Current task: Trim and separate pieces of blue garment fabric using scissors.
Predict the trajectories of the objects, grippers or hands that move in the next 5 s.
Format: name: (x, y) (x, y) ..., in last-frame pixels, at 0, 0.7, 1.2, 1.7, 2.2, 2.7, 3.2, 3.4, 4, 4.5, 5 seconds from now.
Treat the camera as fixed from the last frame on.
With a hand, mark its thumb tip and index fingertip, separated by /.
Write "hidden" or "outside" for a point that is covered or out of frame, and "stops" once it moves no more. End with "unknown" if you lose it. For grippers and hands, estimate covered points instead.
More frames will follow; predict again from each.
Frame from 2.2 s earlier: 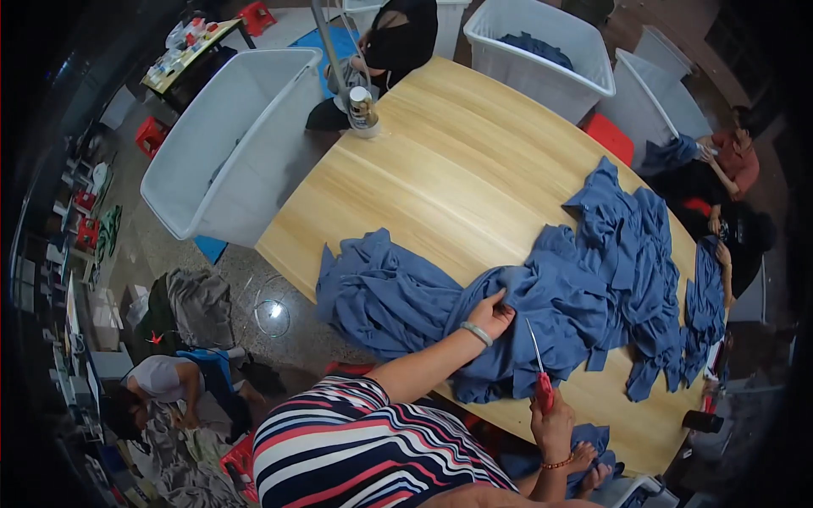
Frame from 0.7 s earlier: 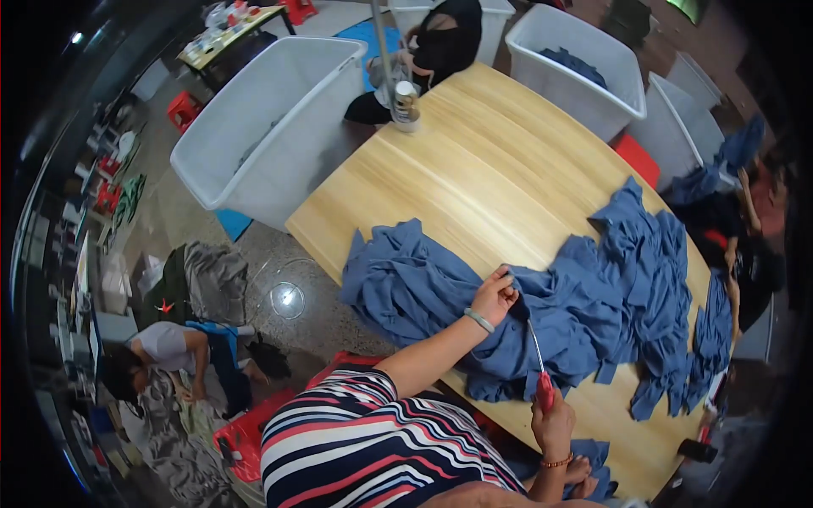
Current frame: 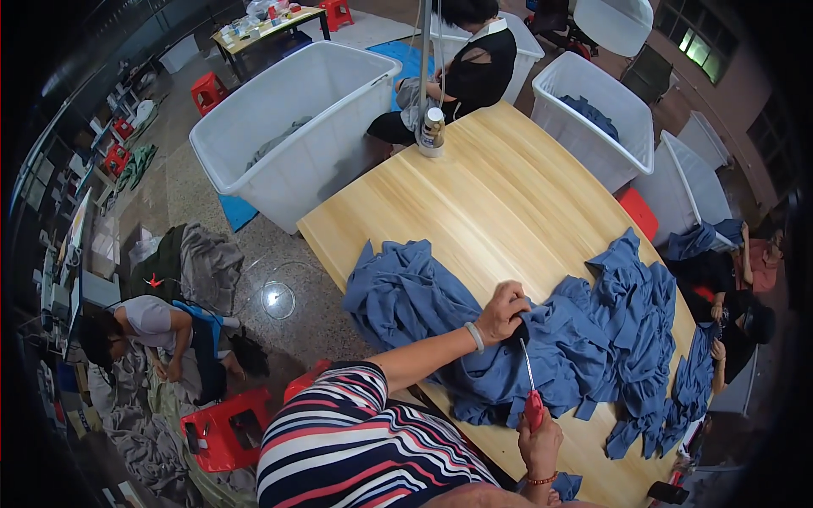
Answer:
red-handled trimming tool: (532, 399) (535, 380) (546, 424) (553, 455) (556, 443) (565, 414) (572, 395) (575, 378) (571, 296) (567, 288) (575, 310)
blue garment: (546, 349) (558, 337) (607, 385) (596, 451) stops
blue garment: (635, 317) (635, 317) (635, 317) (641, 314) (628, 307) (576, 277) (568, 258) (564, 262) (558, 267) (554, 238) (557, 262)
left hand: (519, 316)/(528, 309) (541, 293)/(547, 287) (612, 423)/(624, 425) (594, 347)/(620, 335) (596, 311)/(613, 301) (523, 264)/(544, 252) (533, 194)/(536, 194) (518, 195)/(522, 187) (546, 252)/(543, 252) (550, 233)/(540, 225) (556, 250)/(554, 254)
right hand: (525, 416)/(535, 418) (530, 400)/(537, 401) (583, 437)/(587, 438) (542, 462)/(559, 460) (546, 449)/(560, 446) (555, 423)/(567, 416) (564, 405)/(576, 396) (568, 389)/(580, 379) (568, 313)/(574, 307) (564, 302)/(570, 296) (571, 321)/(578, 319)

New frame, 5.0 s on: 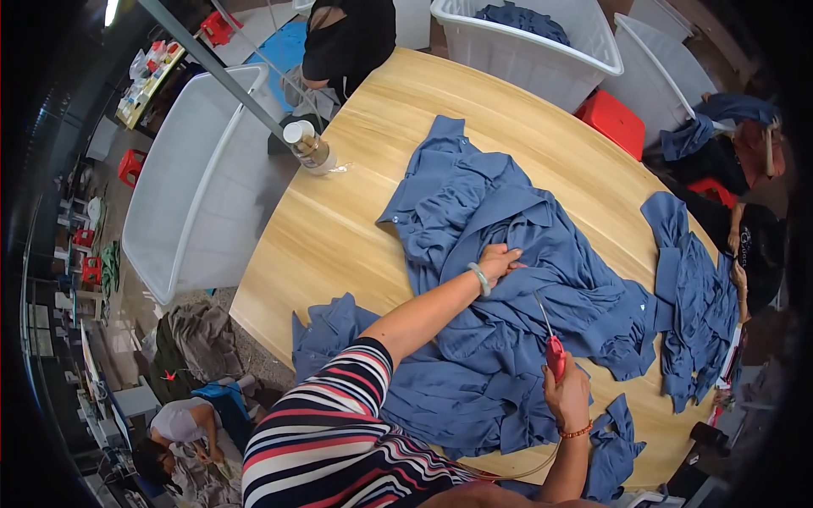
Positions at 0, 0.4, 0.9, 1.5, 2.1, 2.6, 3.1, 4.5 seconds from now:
red-handled trimming tool: (554, 348) (539, 304) (544, 337) (535, 304) (539, 338) hidden hidden (481, 358)
blue garment: (527, 260) (525, 241) (531, 258) (534, 257) (543, 259) (391, 358) (407, 449) (413, 378)
blue garment: hidden hidden hidden hidden hidden hidden (502, 341) (477, 260)
left hand: (522, 250)/(520, 255) (514, 244)/(513, 249) (509, 225)/(509, 229) (502, 226)/(501, 232) (523, 233)/(523, 240) (441, 458)/(469, 424) (238, 428)/(255, 405) (410, 243)/(404, 240)
right hand: (549, 367)/(559, 358) (539, 323)/(550, 315) (540, 355)/(550, 341) (530, 327)/(543, 319) (533, 360)/(546, 352) (538, 379)/(546, 366) (532, 500)/(546, 485) (487, 377)/(491, 354)

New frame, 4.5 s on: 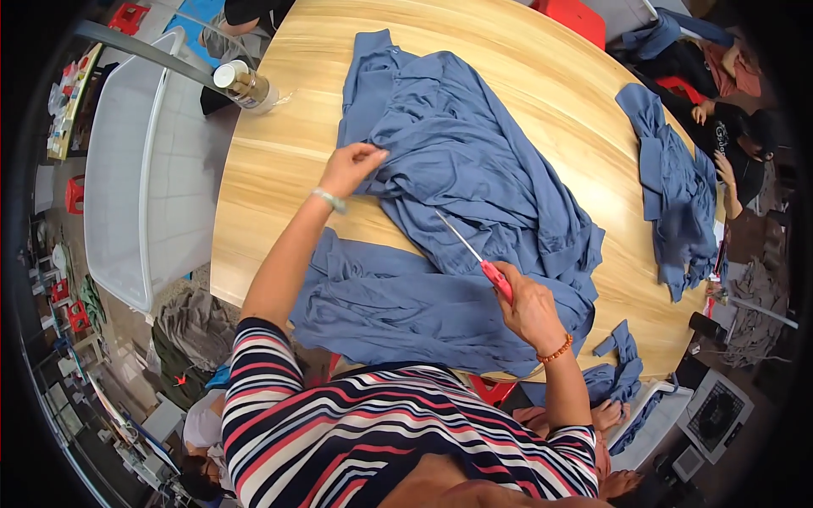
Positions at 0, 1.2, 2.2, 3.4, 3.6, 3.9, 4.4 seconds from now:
red-handled trimming tool: (489, 271) (472, 233) (453, 216) (453, 246) (442, 242) (431, 218) (410, 211)
left hand: (384, 159)/(376, 157) (413, 163)/(418, 163) (381, 145)/(385, 143) (361, 161)/(365, 151) (351, 163)/(357, 154) (367, 157)/(373, 153) (373, 166)/(382, 160)
right hand: (499, 290)/(499, 265) (474, 257)/(483, 238) (463, 243)/(471, 222) (463, 268)/(467, 252) (455, 264)/(460, 250) (450, 249)/(457, 237) (433, 246)/(438, 233)

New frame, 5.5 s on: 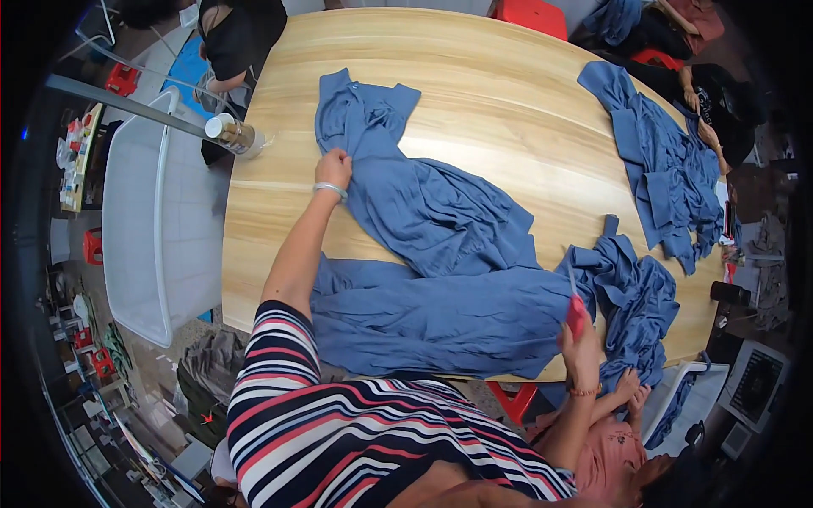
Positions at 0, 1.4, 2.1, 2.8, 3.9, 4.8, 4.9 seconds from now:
red-handled trimming tool: (575, 309) (399, 218) (391, 219) (409, 225) hidden (613, 341) (613, 341)
blue garment: (426, 203) (415, 224) (414, 227) (418, 228) (489, 187) (632, 309) (632, 309)
left hand: (351, 155)/(342, 149) (345, 194)/(345, 172) (366, 212)/(361, 193) (380, 214)/(380, 189) (466, 178)/(488, 161) (635, 164)/(644, 134) (633, 158)/(641, 134)
right hand: (566, 325)/(577, 305) (410, 238)/(408, 211) (403, 239)/(407, 219) (419, 244)/(423, 225) (480, 250)/(480, 235) (607, 340)/(613, 334) (606, 341)/(614, 335)

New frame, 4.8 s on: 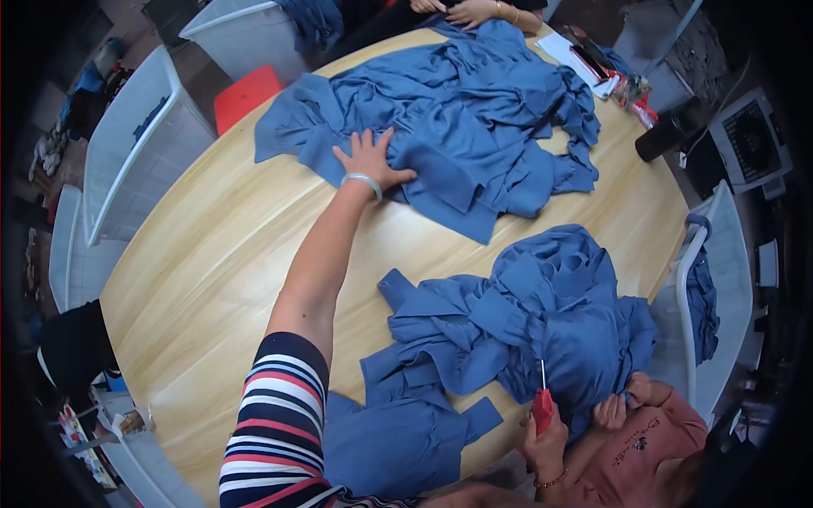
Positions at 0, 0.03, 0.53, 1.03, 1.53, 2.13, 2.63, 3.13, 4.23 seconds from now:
red-handled trimming tool: (542, 404) (543, 403) (545, 400) (491, 466) (327, 476) (291, 463) (315, 460) (295, 435) (263, 431)
blue garment: (445, 133) (439, 129) (385, 198) (269, 343) (235, 397) (238, 385) (218, 387) (259, 331) (224, 373)
blue garment: (299, 121) (296, 118) (232, 199) (150, 364) (134, 410) stops
left hand: (408, 169)/(384, 123) (400, 165)/(382, 125) (300, 269)/(296, 240) (207, 408)/(201, 382) (264, 410)/(254, 398) (256, 402)/(257, 397) (180, 380)/(178, 375) (245, 350)/(248, 342) (220, 368)/(220, 366)
right hand: (531, 411)/(538, 395) (532, 412)/(540, 394) (531, 417)/(544, 400) (481, 480)/(495, 471) (342, 494)/(340, 481) (311, 480)/(308, 466) (326, 476)/(325, 463) (308, 455)/(306, 440) (279, 450)/(277, 434)

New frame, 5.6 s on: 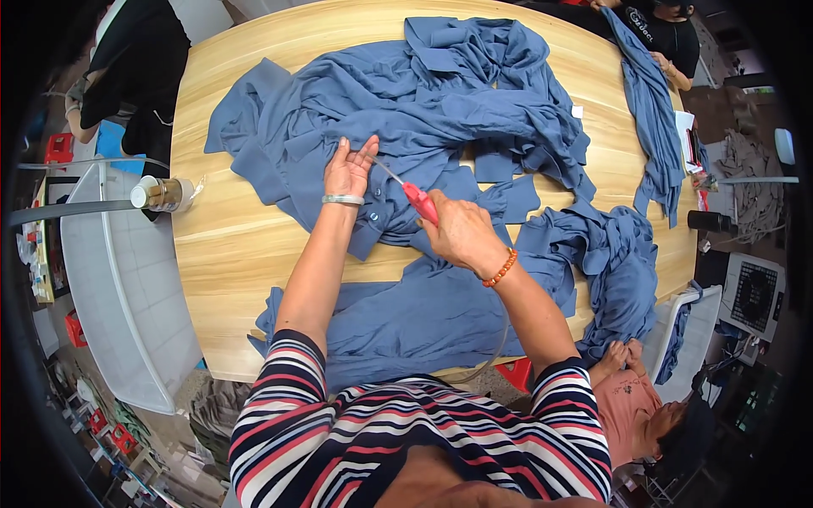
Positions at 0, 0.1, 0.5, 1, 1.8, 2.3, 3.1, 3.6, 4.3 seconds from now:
red-handled trimming tool: (414, 196) (421, 202) hidden hidden (582, 267) (492, 245) (447, 192) (534, 160) (590, 316)
blue garment: (400, 146) (396, 146) (493, 207) (644, 265) (617, 261) stops
blue garment: hidden hidden (366, 177) (366, 177) (354, 163) (367, 184) (438, 219) (480, 252) (512, 292)
left hand: (342, 137)/(352, 139) (336, 138)/(347, 138) (529, 370)/(529, 371) (595, 332)/(604, 323) (335, 172)/(336, 166) (328, 236)/(311, 226) (475, 351)/(477, 343) (437, 364)/(443, 358) (460, 315)/(444, 289)
right hand: (425, 220)/(437, 206) (433, 227)/(444, 213) (484, 267)/(484, 256) (633, 328)/(640, 322) (575, 285)/(584, 268) (494, 265)/(498, 241) (434, 231)/(462, 195) (510, 204)/(518, 199) (576, 332)/(582, 326)

